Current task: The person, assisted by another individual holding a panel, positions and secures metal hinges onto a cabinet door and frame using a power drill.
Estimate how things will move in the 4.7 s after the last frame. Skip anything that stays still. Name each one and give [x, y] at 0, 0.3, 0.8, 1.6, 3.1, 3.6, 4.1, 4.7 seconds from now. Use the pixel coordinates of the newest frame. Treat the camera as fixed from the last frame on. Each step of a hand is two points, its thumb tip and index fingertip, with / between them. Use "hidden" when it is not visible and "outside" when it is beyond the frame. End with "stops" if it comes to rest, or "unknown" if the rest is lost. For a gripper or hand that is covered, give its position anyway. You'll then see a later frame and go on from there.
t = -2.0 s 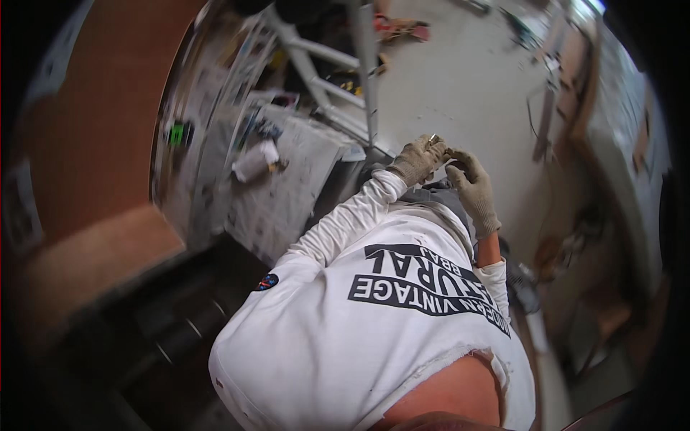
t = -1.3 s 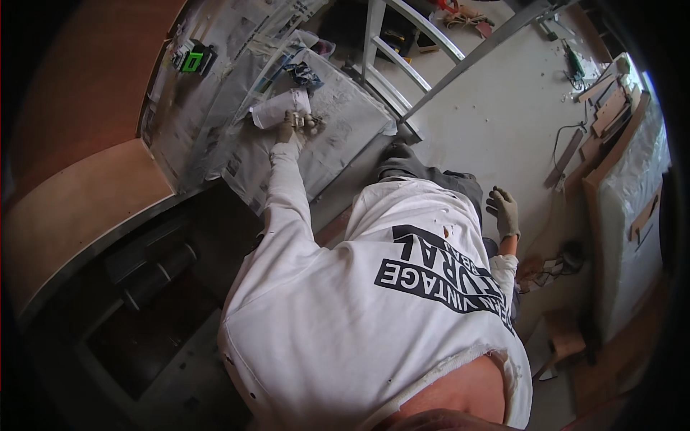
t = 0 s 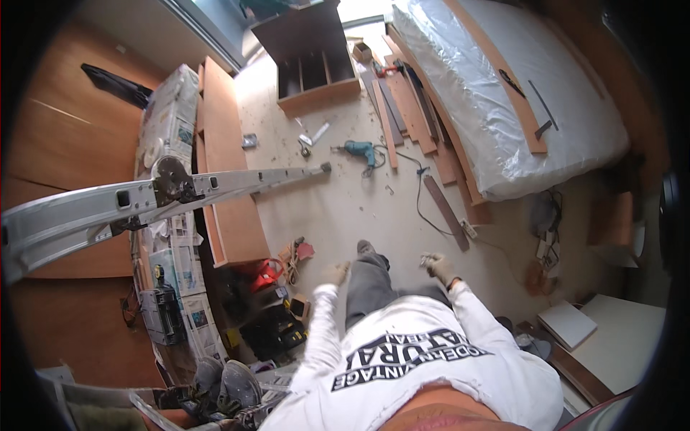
metal hinge mounting plate: [428, 261] [461, 227] [422, 77] [348, 25] [346, 51] [348, 58] stops
left hand: [348, 260]/[344, 271] [342, 203]/[335, 213] [338, 128]/[338, 136] [348, 30]/[343, 26] [342, 53]/[345, 54] [344, 58]/[346, 58] stops
right hand: [423, 261]/[423, 263] [461, 230]/[459, 228] [429, 79]/[420, 77] [352, 24]/[348, 27] [349, 45]/[347, 48] [352, 50]/[349, 50] [347, 55]/[345, 56] [346, 53]/[345, 55]

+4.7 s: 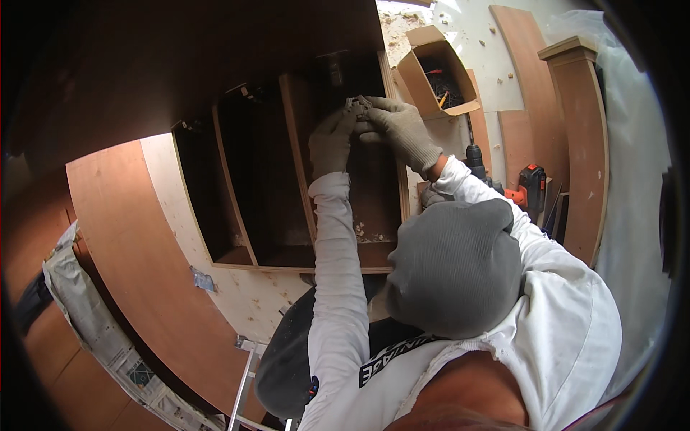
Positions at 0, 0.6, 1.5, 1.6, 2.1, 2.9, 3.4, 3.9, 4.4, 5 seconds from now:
metal hinge mounting plate: [359, 107] [330, 94] [327, 84] [328, 84] [329, 83] [333, 80] [330, 81] [327, 81] [333, 78] [332, 79]
left hand: [350, 113]/[347, 112] [323, 98]/[324, 92] [322, 95]/[322, 83] [319, 90]/[320, 81] [322, 93]/[320, 80] [314, 65]/[313, 58] [321, 71]/[310, 65] [319, 63]/[320, 58] [316, 61]/[316, 55] [321, 61]/[328, 65]
right hand: [368, 111]/[361, 103] [343, 98]/[336, 94] [344, 92]/[341, 82] [343, 93]/[339, 83] [342, 90]/[340, 78] [342, 90]/[341, 76] [340, 91]/[339, 76] [338, 93]/[337, 77] [350, 95]/[344, 82] [337, 92]/[333, 95]

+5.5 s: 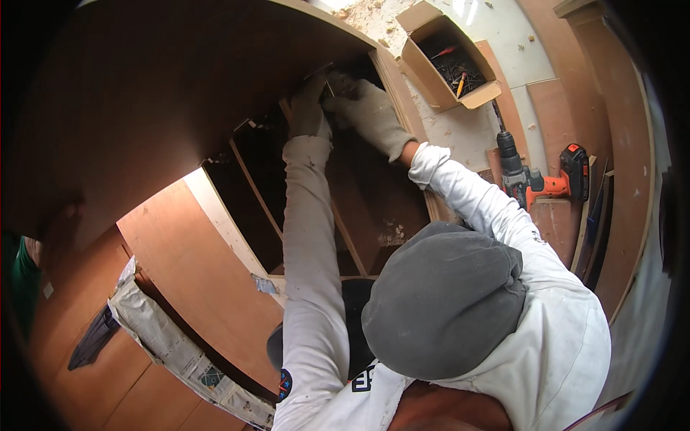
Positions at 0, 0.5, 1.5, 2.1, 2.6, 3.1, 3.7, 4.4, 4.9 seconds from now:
metal hinge mounting plate: [329, 89] [332, 93] [353, 91] [367, 67] [365, 69] [361, 74] [359, 70] [353, 73] hidden
left hand: [317, 74]/[317, 67] [312, 81]/[316, 73] [334, 88]/[337, 76] [350, 89]/[355, 72] [345, 93]/[347, 76] [345, 96]/[347, 77] [345, 96]/[342, 74] [342, 82]/[334, 75] [337, 75]/[338, 71]
right hand: [329, 99]/[342, 98] [346, 85]/[339, 84] [364, 66]/[352, 54] [401, 75]/[372, 55] [394, 86]/[374, 57] [389, 87]/[371, 58] [390, 84]/[373, 57] [393, 86]/[375, 55] [401, 90]/[379, 65]

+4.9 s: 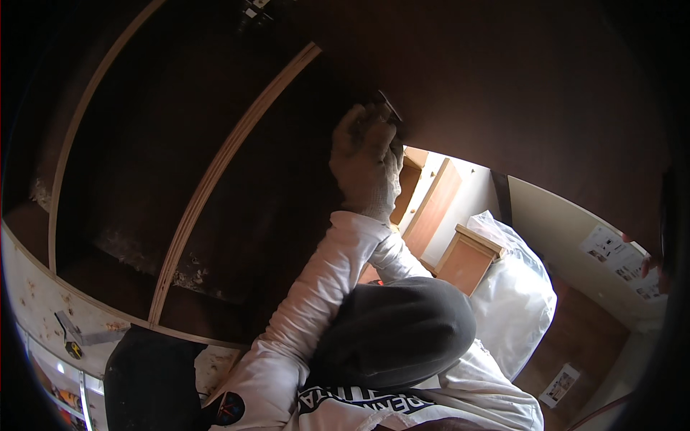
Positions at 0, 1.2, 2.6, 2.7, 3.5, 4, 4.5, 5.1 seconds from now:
metal hinge mounting plate: hidden [342, 111] [311, 123] [316, 127] [325, 113] [332, 104] [339, 102] [340, 99]
left hand: [385, 122]/[364, 106] [339, 92]/[347, 86] [325, 115]/[325, 120] [326, 121]/[322, 122] [322, 103]/[323, 99] [328, 91]/[330, 85] [334, 88]/[339, 85] [329, 93]/[323, 83]
right hand: [359, 171]/[381, 145] [348, 135]/[335, 127] [308, 131]/[302, 135] [305, 138]/[296, 135] [325, 134]/[319, 114] [338, 129]/[330, 115] [345, 127]/[336, 113] [354, 120]/[345, 107]

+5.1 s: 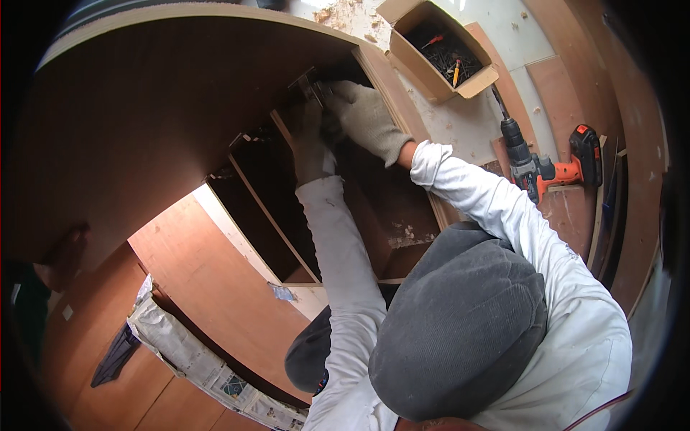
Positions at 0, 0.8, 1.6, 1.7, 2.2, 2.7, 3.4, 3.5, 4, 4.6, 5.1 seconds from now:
metal hinge mounting plate: [318, 93] [322, 91] [320, 94] [322, 96] [322, 91] [326, 91] [331, 81] [336, 80] [342, 77] [329, 78] [334, 83]
left hand: [311, 102]/[312, 95] [302, 82]/[310, 74] [290, 76]/[316, 76] [290, 76]/[316, 76] [286, 81]/[307, 74] [297, 91]/[316, 78] [316, 96]/[320, 76] [320, 95]/[324, 72] [332, 90]/[336, 67] [327, 88]/[330, 66] [330, 70]/[338, 60]
right hand: [327, 95]/[327, 87] [327, 101]/[324, 83] [328, 100]/[326, 79] [329, 101]/[327, 76] [330, 102]/[333, 83] [332, 98]/[331, 82] [349, 87]/[337, 62] [369, 84]/[369, 45] [397, 81]/[380, 40] [403, 81]/[393, 42] [393, 79]/[387, 39]

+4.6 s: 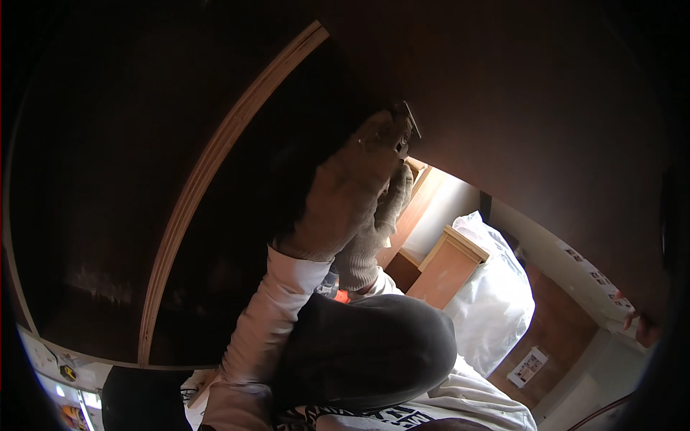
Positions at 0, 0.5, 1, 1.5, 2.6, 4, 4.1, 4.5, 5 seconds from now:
metal hinge mounting plate: [390, 138] [382, 143] [373, 149] [379, 144] [370, 125] [352, 111] [352, 112] [347, 104] [351, 104]
left hand: [399, 160]/[388, 122] [410, 150]/[389, 125] [347, 114]/[388, 110] [361, 119]/[389, 122] [372, 101]/[387, 99] [363, 118]/[362, 101] [363, 116]/[362, 100] [359, 106]/[360, 90] [364, 90]/[356, 69]
right hand: [363, 188]/[398, 167] [368, 183]/[404, 165] [371, 173]/[401, 156] [370, 167]/[402, 150] [372, 195]/[393, 173] [350, 130]/[335, 113] [351, 132]/[335, 113] [347, 123]/[333, 101] [369, 130]/[338, 106]

